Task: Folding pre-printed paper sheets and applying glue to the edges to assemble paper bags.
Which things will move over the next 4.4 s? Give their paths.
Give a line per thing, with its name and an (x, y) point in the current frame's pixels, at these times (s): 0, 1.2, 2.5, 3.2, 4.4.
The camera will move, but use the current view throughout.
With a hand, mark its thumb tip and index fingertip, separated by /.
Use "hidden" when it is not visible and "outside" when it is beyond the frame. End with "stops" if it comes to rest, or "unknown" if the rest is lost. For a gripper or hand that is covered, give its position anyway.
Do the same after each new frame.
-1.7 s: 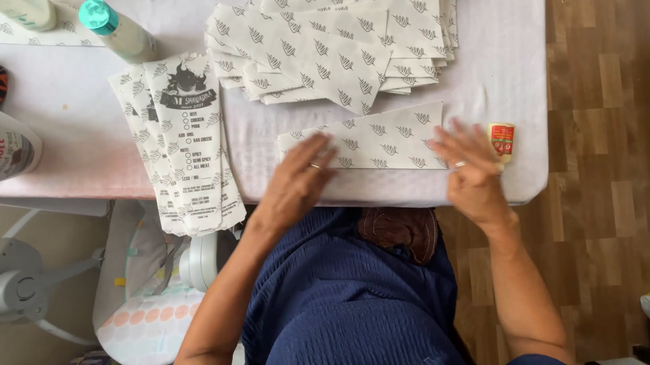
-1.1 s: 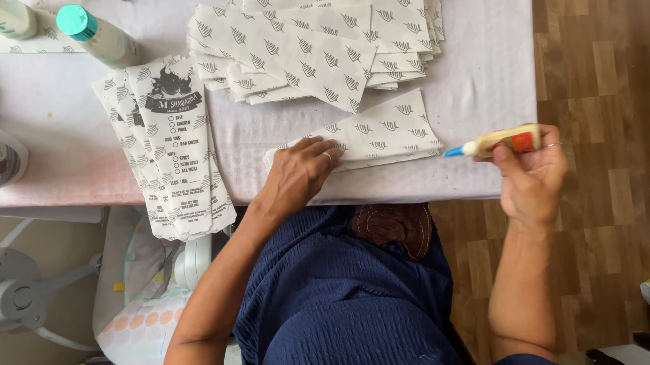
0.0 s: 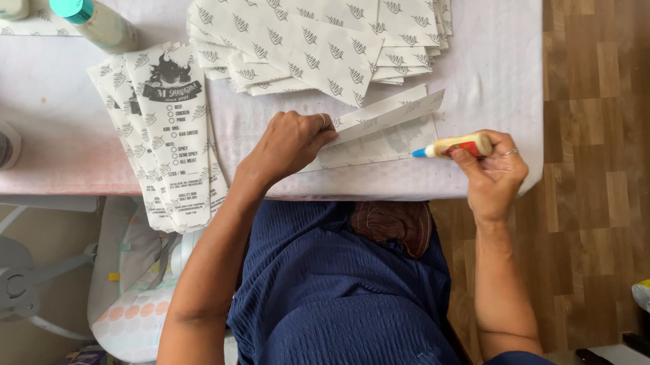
glue bottle with blue tip: (457, 147) (363, 197) (476, 144) (476, 144) (490, 154)
leaf-print paper bag: (366, 132) (355, 133) (354, 158) (170, 132) (170, 132)
leaf-print paper bag: (305, 49) (305, 49) (305, 49) (351, 134) (367, 135)
left hand: (331, 135)/(324, 135) (338, 168)/(349, 152) (321, 194)/(324, 170) (276, 138)/(277, 126) (327, 141)/(324, 142)
right hand: (453, 148)/(473, 140) (379, 189)/(376, 181) (420, 99)/(423, 78) (441, 141)/(410, 137) (474, 155)/(500, 147)

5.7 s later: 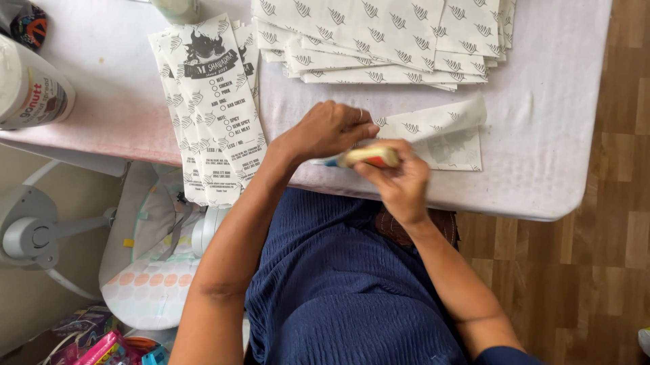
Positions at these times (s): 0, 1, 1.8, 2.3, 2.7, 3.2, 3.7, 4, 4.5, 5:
glue bottle with blue tip: (366, 158) (542, 140) (537, 131) (534, 131) (509, 154) (511, 157) (493, 160) (413, 154) (340, 148) (390, 184)
leaf-print paper bag: (411, 137) (391, 156) (239, 99) stops
leaf-print paper bag: (350, 24) (350, 24) (376, 92) (398, 128) (405, 129) (402, 128) (401, 127) (400, 124) (405, 124) (397, 130)
left hand: (376, 130)/(368, 133) (352, 181)/(367, 179) (236, 116)/(235, 110) (369, 154)/(374, 136) (368, 127)/(359, 127) (361, 125)/(355, 126) (361, 122)/(354, 122) (363, 118)/(356, 120) (361, 118)/(357, 120) (356, 172)/(371, 154)
right hand: (358, 164)/(370, 151) (531, 143)/(560, 124) (437, 129)/(423, 123) (521, 133)/(577, 113) (495, 159)/(516, 147) (496, 159)/(520, 150) (482, 162)/(503, 154) (404, 157)/(419, 147) (334, 153)/(345, 142) (388, 179)/(389, 161)

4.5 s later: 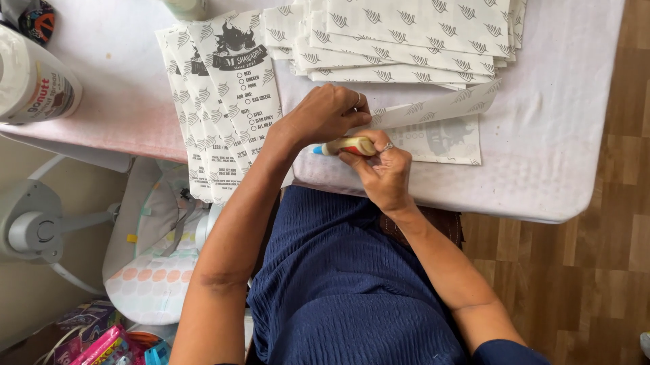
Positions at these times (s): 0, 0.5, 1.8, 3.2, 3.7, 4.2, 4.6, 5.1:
glue bottle with blue tip: (347, 147) (397, 185) (540, 164) stops
leaf-print paper bag: (411, 124) (405, 129) (404, 130) (399, 132) (398, 133) (409, 132) (403, 143) (223, 100)
leaf-print paper bag: (418, 24) (418, 24) (418, 24) (418, 24) (418, 24) (418, 24) (418, 24) (413, 94)
left hand: (367, 118)/(363, 120) (362, 171)/(377, 153) (373, 153)/(372, 154) (336, 162)/(323, 154) (376, 147)/(364, 106) (405, 202)/(392, 123) (368, 178)/(363, 138) (249, 104)/(238, 89)
right hand: (341, 152)/(352, 142) (394, 179)/(396, 161) (457, 163)/(457, 163) (464, 179)/(477, 163) (419, 157)/(442, 106) (461, 154)/(483, 105) (488, 71)/(481, 49) (456, 114)/(446, 110)

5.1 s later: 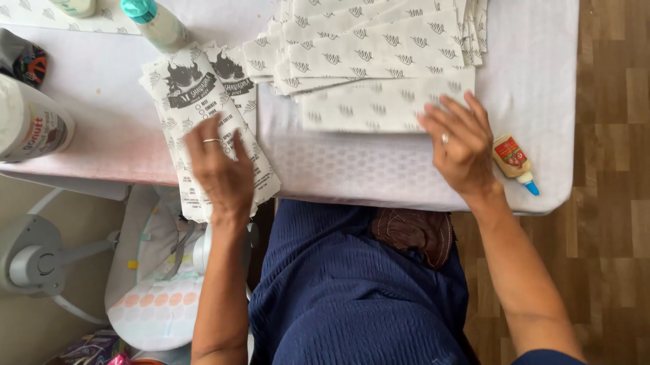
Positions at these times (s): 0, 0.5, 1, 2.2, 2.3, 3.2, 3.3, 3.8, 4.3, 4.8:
glue bottle with blue tip: (514, 162) (517, 166) (459, 154) (398, 156) (379, 155) (532, 181) (543, 176) (538, 160) stops
leaf-print paper bag: (388, 104) (409, 134) (408, 131) (414, 130) (419, 131) (410, 132) (410, 132) (402, 134) (399, 139) (320, 158)
leaf-print paper bag: (374, 49) (374, 49) (374, 49) (374, 49) (374, 49) (374, 49) (374, 49) (374, 49) (374, 49) (420, 104)
left hand: (232, 126)/(220, 113) (372, 160)/(374, 147) (365, 137)/(360, 137) (362, 126)/(359, 129) (363, 127)/(359, 130) (371, 178)/(377, 155) (380, 188)/(380, 159) (372, 199)/(373, 160) (399, 200)/(400, 149) (281, 170)/(275, 153)
right hand: (430, 120)/(420, 117) (511, 161)/(523, 152) (450, 159)/(465, 143) (400, 160)/(413, 147) (381, 158)/(389, 147) (549, 176)/(553, 169) (555, 165)/(562, 164) (425, 178)/(424, 147) (428, 101)/(429, 80) (447, 128)/(435, 122)

